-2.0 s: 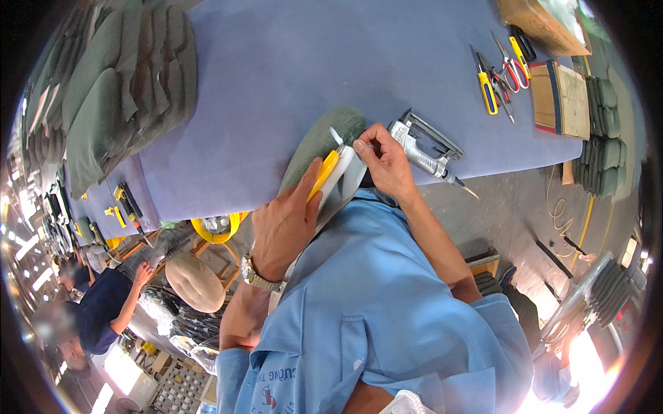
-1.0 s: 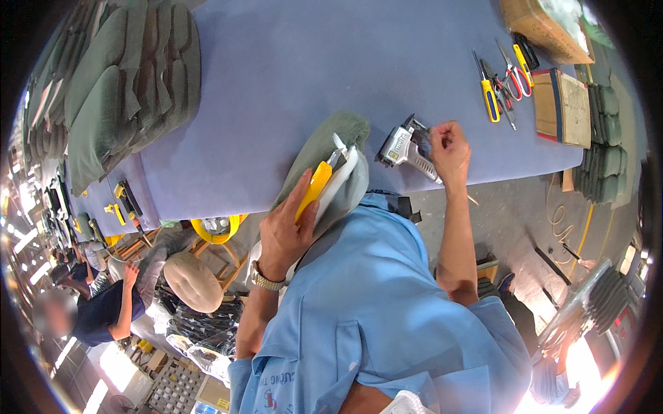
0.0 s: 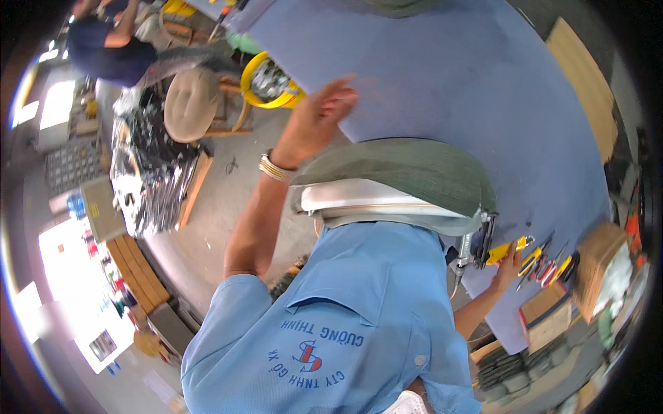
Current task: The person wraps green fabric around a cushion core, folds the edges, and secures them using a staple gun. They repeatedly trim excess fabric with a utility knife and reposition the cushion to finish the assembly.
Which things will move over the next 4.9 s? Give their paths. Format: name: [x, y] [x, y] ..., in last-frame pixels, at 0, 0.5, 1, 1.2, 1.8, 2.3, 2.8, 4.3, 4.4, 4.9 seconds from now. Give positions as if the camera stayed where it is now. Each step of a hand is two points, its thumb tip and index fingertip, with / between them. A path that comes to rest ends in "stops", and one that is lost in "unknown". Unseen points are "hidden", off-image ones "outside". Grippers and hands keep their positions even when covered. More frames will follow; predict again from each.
green fabric-covered cushion: [394, 186] [378, 191] [500, 144] [498, 138] [491, 139] [489, 149] [493, 148] [415, 171] [415, 169] [470, 135]
yellow utility knife: [506, 250] [504, 250] [500, 248] [500, 248] [500, 248] [500, 248] [500, 248] [466, 212] [460, 209] [578, 188]
left hand: [355, 105]/[352, 82] [304, 171]/[312, 166] [425, 133]/[432, 134] [412, 126]/[425, 130] [415, 120]/[423, 121] [424, 108]/[415, 105] [422, 105]/[409, 98] [421, 122]/[422, 127] [422, 123]/[422, 130] [422, 128]/[420, 139]
right hand: [513, 243]/[507, 245] [509, 180]/[494, 171] [561, 170]/[568, 157] [458, 156]/[471, 145] [436, 178]/[439, 171] [570, 174]/[583, 174] [566, 182]/[571, 179] [458, 210]/[465, 213] [445, 202]/[450, 204] [572, 172]/[565, 172]

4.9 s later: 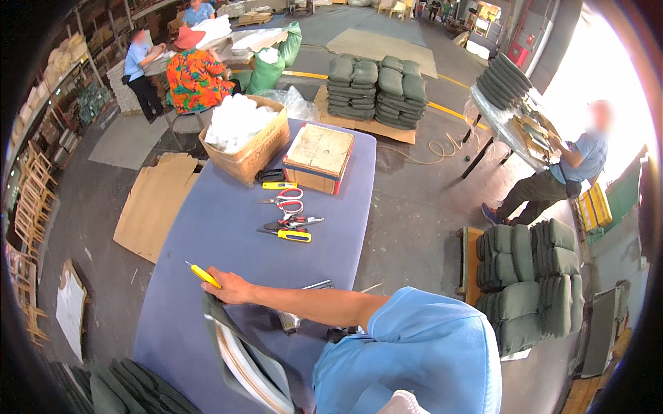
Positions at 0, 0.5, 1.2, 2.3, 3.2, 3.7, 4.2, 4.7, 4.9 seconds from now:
green fabric-covered cushion: [247, 360] [234, 355] [228, 341] [223, 353] [220, 361] [228, 365] [223, 368] stops
yellow utility knife: [205, 275] [232, 339] [233, 367] [251, 380] [260, 373] [272, 378] [263, 405] [271, 387] [268, 390]
left hand: [268, 381]/[278, 374] [268, 395]/[279, 388] [247, 389]/[249, 378] [272, 400]/[253, 388] [269, 406]/[258, 398] [267, 407]/[265, 400] [272, 407]/[265, 402] [273, 407]/[267, 409] [266, 408]/[263, 408]
right hand: [202, 288]/[209, 282] [232, 348]/[230, 341] [234, 372]/[225, 354] [256, 392]/[255, 373] [263, 386]/[259, 369] [267, 380]/[269, 372] [270, 401]/[259, 393] [265, 385]/[266, 382] [266, 388]/[262, 382]

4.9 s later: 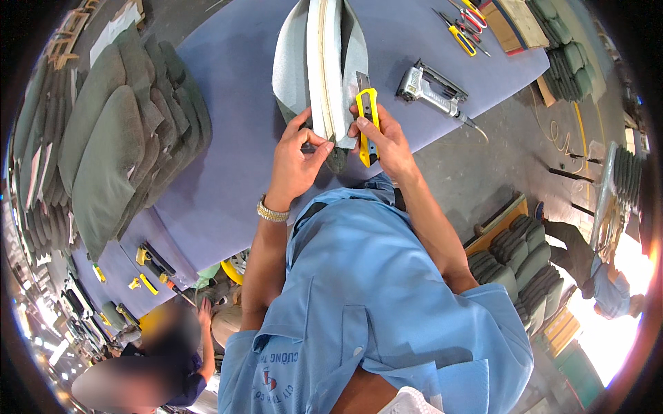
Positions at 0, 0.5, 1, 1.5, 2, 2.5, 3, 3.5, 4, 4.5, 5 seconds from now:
green fabric-covered cushion: [323, 72] [327, 67] [324, 59] [328, 64] [324, 67] [318, 66] [325, 74] [327, 71] [329, 70] [333, 72] [335, 70]
yellow utility knife: [367, 120] [371, 98] [351, 105] [381, 89] [388, 86] [378, 103] [378, 116] [375, 107] [369, 103] [366, 102] [369, 95]
left hand: [331, 144]/[323, 144] [339, 146]/[331, 143] [344, 150]/[334, 143] [338, 153]/[333, 146] [333, 152]/[328, 147] [334, 152]/[328, 147] [331, 153]/[326, 149] [334, 153]/[330, 147] [338, 153]/[333, 147] stops
right hand: [358, 119]/[352, 113] [365, 108]/[363, 62] [320, 107]/[315, 92] [361, 81]/[356, 93] [375, 84]/[354, 81] [357, 103]/[348, 96] [359, 118]/[361, 121] [354, 113]/[359, 118] [350, 109]/[356, 112] [349, 106]/[359, 102] [354, 95]/[359, 103]

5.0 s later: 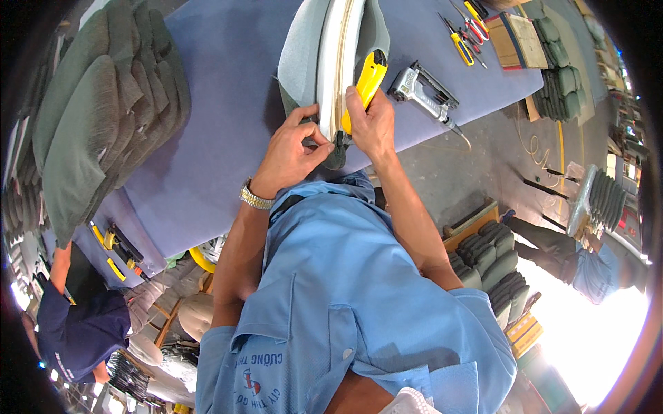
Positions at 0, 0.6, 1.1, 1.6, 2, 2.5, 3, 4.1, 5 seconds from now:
green fabric-covered cushion: [334, 60] [327, 57] [331, 59] [337, 64] [305, 56] [327, 61] [348, 83] [329, 73] [305, 65]
yellow utility knife: [365, 90] [355, 92] [371, 88] [369, 84] [353, 72] [431, 62] stops
left hand: [328, 147]/[323, 144] [330, 148]/[326, 142] [326, 150]/[320, 150] [300, 158]/[300, 147] [326, 149]/[292, 136] [343, 142]/[310, 143] [367, 139]/[334, 138] [350, 136]/[322, 134] [327, 144]/[298, 144]
right hand: [350, 88]/[352, 97] [335, 96]/[345, 101] [353, 88]/[359, 95] [353, 80]/[352, 85] [348, 63]/[340, 76] [443, 42]/[449, 37] [353, 140]/[360, 122] [332, 120]/[355, 118] [317, 134]/[331, 138]

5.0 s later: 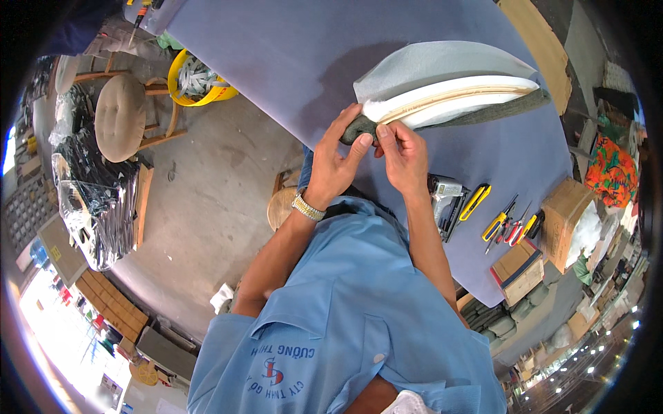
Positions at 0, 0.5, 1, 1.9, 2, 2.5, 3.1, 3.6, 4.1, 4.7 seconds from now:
green fabric-covered cushion: [443, 93] [433, 93] [433, 84] [444, 99] [444, 102] [456, 120] [462, 136] [459, 137] [457, 124] [458, 129]
silver pneumatic staple gun: [445, 202] [445, 202] [439, 202] [414, 186] [412, 191] [425, 206] [424, 202] [418, 203] [411, 186] [408, 196]
left hand: [370, 139]/[356, 110] [348, 133]/[338, 118] [346, 124]/[331, 106] [359, 138]/[347, 118] [359, 140]/[347, 118] [375, 154]/[358, 123] [387, 169]/[383, 132] [382, 175]/[376, 133] [373, 162]/[371, 126] [368, 168]/[372, 130]
right hand: [378, 126]/[376, 140] [354, 151]/[352, 144] [407, 203]/[433, 187] [400, 196]/[416, 179] [396, 200]/[414, 180] [398, 218]/[412, 202] [403, 215]/[414, 198] [396, 220]/[406, 198] [390, 201]/[400, 181] [388, 217]/[400, 190]

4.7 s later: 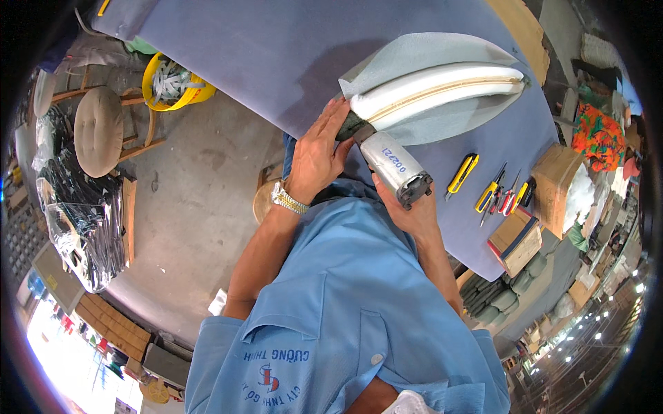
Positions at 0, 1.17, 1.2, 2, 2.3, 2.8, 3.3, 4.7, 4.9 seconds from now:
green fabric-covered cushion: [433, 91] [433, 108] [432, 107] [525, 150] [429, 46] [387, 40] [375, 151] [405, 159] [405, 164]
yellow utility knife: [462, 174] [462, 174] [462, 174] [462, 174] [462, 174] [462, 174] [462, 174] [505, 184] [499, 179]
silver pneumatic staple gun: [392, 166] [420, 177] stops
left hand: [347, 141]/[346, 102] [358, 147]/[362, 110] [355, 142]/[359, 105] outside [384, 11]/outside [349, 12]/[333, 52] [395, 122]/[381, 106] [434, 96]/[450, 93] [448, 110]/[456, 101]
right hand: [373, 188]/[382, 159] [419, 178]/[419, 162] [421, 182]/[420, 165] [575, 242]/[616, 216] [471, 89]/[463, 80] [436, 77]/[429, 86] [385, 169]/[383, 170] [500, 169]/[496, 153] [486, 159]/[489, 142]

